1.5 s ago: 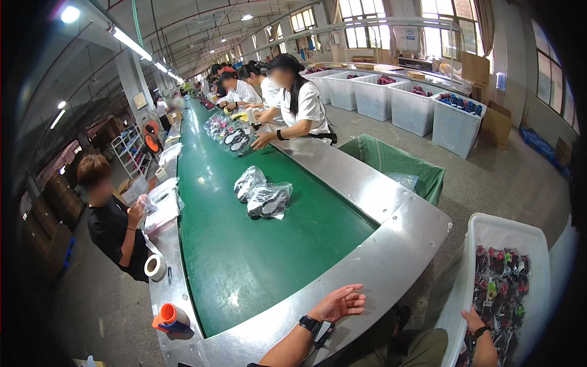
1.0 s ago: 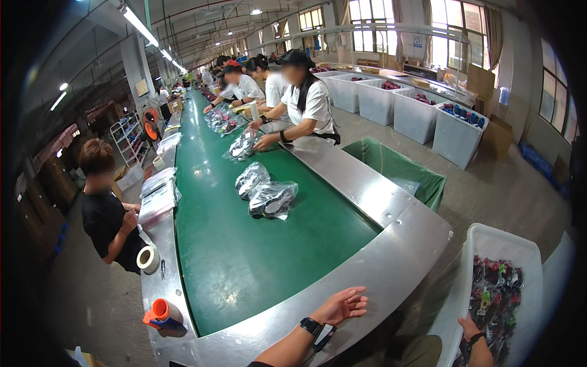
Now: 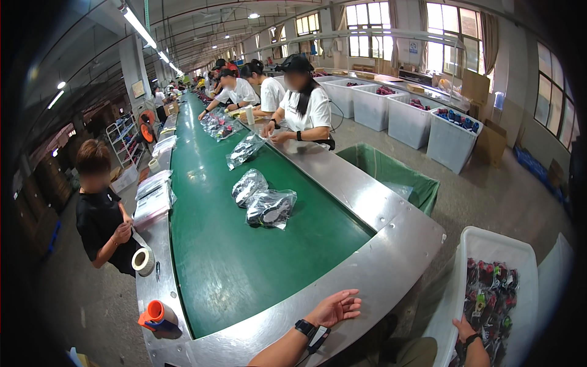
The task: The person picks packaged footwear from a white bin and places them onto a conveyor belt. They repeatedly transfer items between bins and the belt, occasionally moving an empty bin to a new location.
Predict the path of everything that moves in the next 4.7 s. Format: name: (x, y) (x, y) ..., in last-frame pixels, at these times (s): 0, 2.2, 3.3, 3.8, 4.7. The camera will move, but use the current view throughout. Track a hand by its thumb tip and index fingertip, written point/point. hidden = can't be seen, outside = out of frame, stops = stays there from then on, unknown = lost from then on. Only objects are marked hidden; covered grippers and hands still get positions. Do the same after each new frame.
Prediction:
left hand: (346, 293)/(357, 292) (340, 290)/(352, 289) (334, 285)/(348, 284) (333, 282)/(347, 281) (332, 277)/(346, 276)

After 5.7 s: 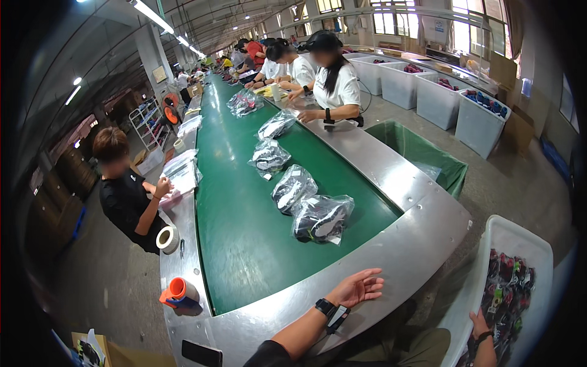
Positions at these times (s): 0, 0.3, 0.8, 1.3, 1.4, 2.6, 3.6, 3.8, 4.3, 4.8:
bagged pair of black and red shoes: (322, 218) (322, 218) (322, 218) (322, 218) (332, 218) (350, 258) (403, 347) (438, 333) (516, 292) (516, 292)
left hand: (368, 272)/(380, 271) (367, 271)/(380, 270) (366, 269)/(379, 268) (341, 240)/(349, 238) (323, 224)/(325, 222) (333, 255)/(320, 236) (426, 323)/(428, 314) (413, 311)/(416, 304) (372, 283)/(377, 278) (338, 249)/(337, 243)
right hand: (472, 314)/(474, 302) (472, 313)/(475, 302) (471, 312)/(475, 301) (471, 313)/(476, 299) (471, 313)/(476, 299) (470, 310)/(478, 298) (440, 347)/(431, 335) (479, 335)/(475, 325) (521, 316)/(516, 320) (503, 330)/(498, 330)

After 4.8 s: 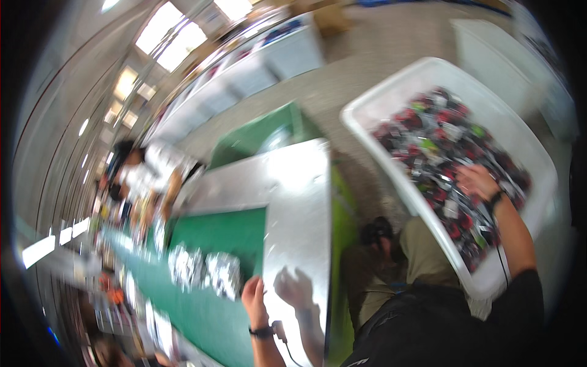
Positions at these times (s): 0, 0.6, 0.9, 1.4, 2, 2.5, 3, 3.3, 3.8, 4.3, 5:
bagged pair of black and red shoes: (222, 274) (238, 268) (242, 269) (270, 288) (275, 272) (364, 278) (408, 243) (457, 116) (471, 110) (471, 110) (465, 110)
left hand: (260, 283)/(258, 278) (227, 276)/(222, 281) (243, 280)/(232, 282) (253, 305)/(246, 295) (255, 287)/(254, 274) (327, 281)/(335, 259) (321, 277)/(333, 265) (298, 277)/(308, 269) (293, 287)/(297, 277) (298, 281)/(302, 273) (289, 278)/(297, 280)
right hand: (463, 169)/(460, 172) (468, 182)/(464, 178) (453, 188)/(449, 182) (437, 193)/(432, 184) (422, 205)/(414, 194) (390, 230)/(377, 230) (429, 218)/(418, 214) (482, 107)/(476, 111) (471, 167)/(469, 169) (482, 157)/(480, 160) (473, 130)/(474, 123)

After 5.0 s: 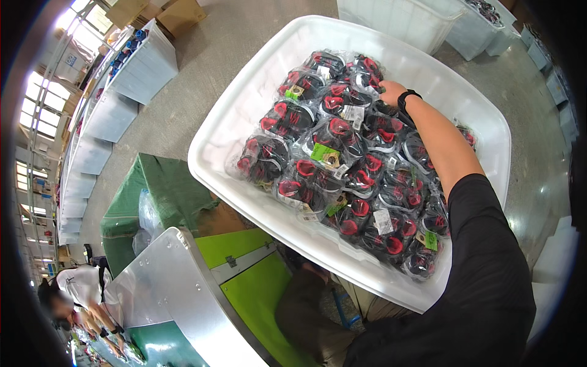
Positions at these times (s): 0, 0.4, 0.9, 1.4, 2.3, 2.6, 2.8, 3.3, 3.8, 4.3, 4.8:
bagged pair of black and red shoes: (365, 73) (360, 66) (343, 65) stops
left hand: outside outside outside (249, 366)/(252, 358) outside outside outside outside outside outside outside/(288, 354)
right hand: (381, 96)/(380, 85) (353, 83)/(355, 72) (359, 73)/(361, 67) (360, 109)/(354, 102) (402, 282)/(388, 269) (380, 309)/(366, 297) (370, 326)/(354, 315) (353, 345)/(331, 337) (349, 361)/(327, 354) (334, 351)/(319, 337) (350, 355)/(328, 341)

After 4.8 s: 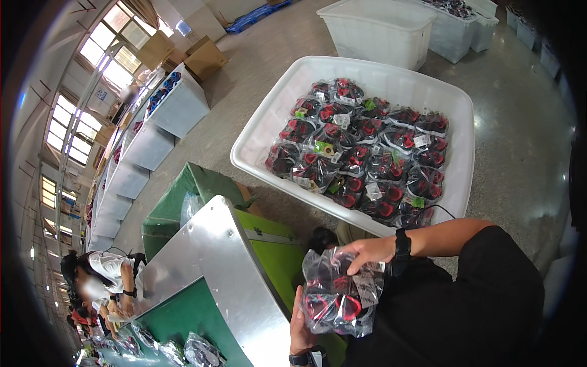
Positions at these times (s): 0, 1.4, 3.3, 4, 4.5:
bagged pair of black and red shoes: (341, 292) hidden (374, 101) stops
bagged pair of black and red shoes with tan tag: (204, 351) (204, 351) (303, 312) (362, 242) (366, 126)
left hand: (301, 311)/(300, 289) (238, 340)/(225, 339) (271, 331)/(261, 317) (311, 312)/(310, 295) (281, 326)/(281, 316)
right hand: (349, 273)/(331, 266) (372, 168)/(367, 169) (341, 235)/(333, 234) (365, 213)/(352, 205) (383, 149)/(384, 150)

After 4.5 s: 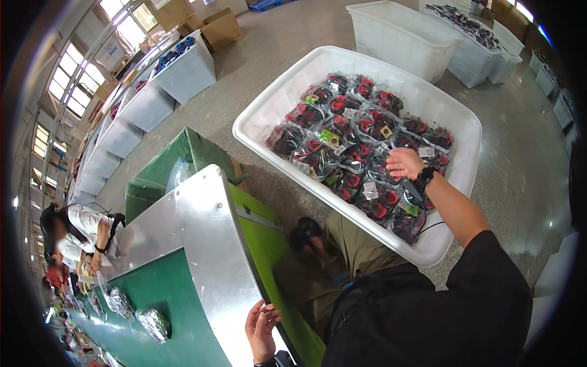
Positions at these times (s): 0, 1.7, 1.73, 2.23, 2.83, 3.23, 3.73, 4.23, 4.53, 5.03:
bagged pair of black and red shoes with green tag: (154, 324) hidden hidden hidden (228, 300) (311, 295) (305, 290) (301, 290) (293, 283) (226, 236)
left hand: (261, 313)/(262, 301) (187, 272)/(179, 262) (187, 273)/(179, 263) (186, 314)/(178, 304) (205, 324)/(210, 311) (273, 306)/(277, 284) (270, 301)/(276, 284) (269, 303)/(274, 287) (261, 301)/(265, 287) (202, 276)/(205, 266)
right hand: (390, 151)/(390, 152) (361, 205)/(356, 194) (359, 206)/(354, 195) (338, 229)/(331, 215) (325, 237)/(315, 230) (313, 240)/(306, 255) (319, 230)/(310, 248) (319, 236)/(310, 249) (325, 235)/(317, 244) (329, 226)/(322, 232)

